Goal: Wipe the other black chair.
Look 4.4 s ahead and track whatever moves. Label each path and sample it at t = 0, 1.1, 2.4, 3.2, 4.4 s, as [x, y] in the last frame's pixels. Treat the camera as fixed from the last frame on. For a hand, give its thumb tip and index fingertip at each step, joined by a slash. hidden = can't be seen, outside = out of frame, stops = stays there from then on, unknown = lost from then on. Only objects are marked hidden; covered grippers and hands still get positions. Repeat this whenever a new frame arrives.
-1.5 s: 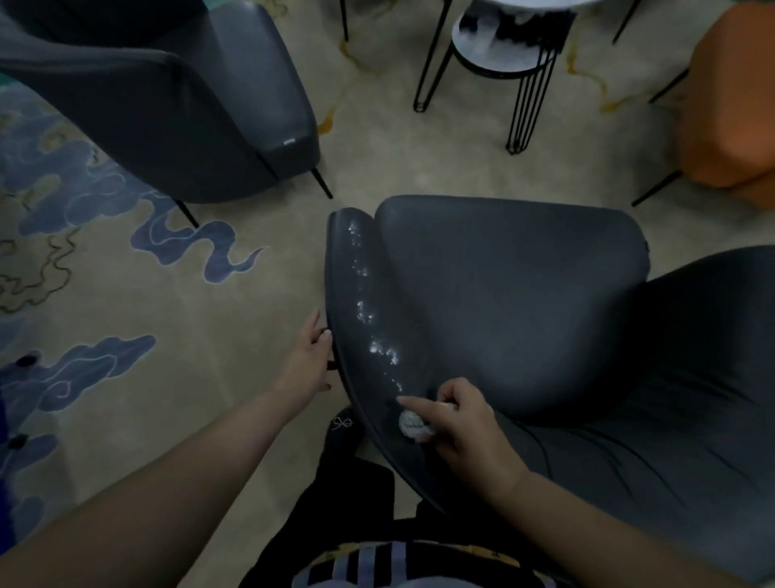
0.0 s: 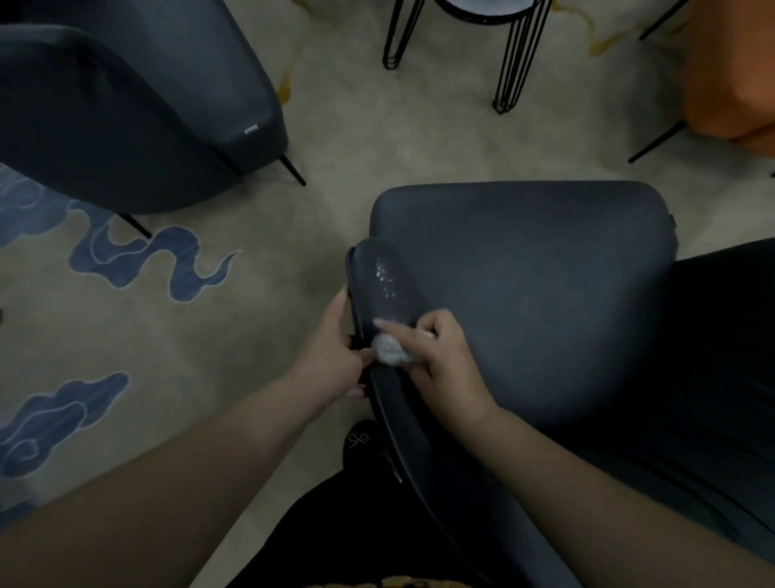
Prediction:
small gray rag: [392, 349] [343, 247] [382, 226] [377, 278] [382, 227]
left hand: [373, 347]/[361, 279] [371, 349]/[356, 287] [372, 349]/[350, 281] [374, 347]/[356, 283] [363, 270]/[342, 268]
right hand: [411, 355]/[382, 316] [339, 252]/[324, 228] [385, 230]/[375, 225] [380, 290]/[365, 259] [381, 228]/[372, 222]

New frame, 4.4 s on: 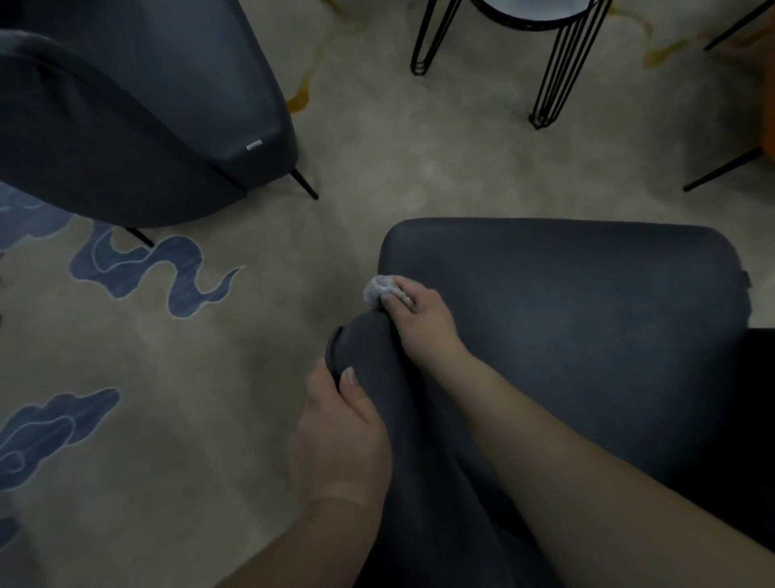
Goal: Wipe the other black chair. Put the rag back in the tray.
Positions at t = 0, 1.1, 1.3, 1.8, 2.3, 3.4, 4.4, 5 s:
small gray rag: [385, 291] [426, 548] [431, 584] outside outside [333, 69] outside outside
left hand: [349, 372]/[326, 353] [325, 366]/[322, 346] [339, 364]/[333, 354] [248, 512]/[261, 440] outside/[95, 523] [56, 22]/outside outside outside
right hand: [383, 294]/[373, 282] [428, 561]/[405, 519] outside/[407, 569] outside/[500, 571] outside [318, 58]/[335, 46] outside outside

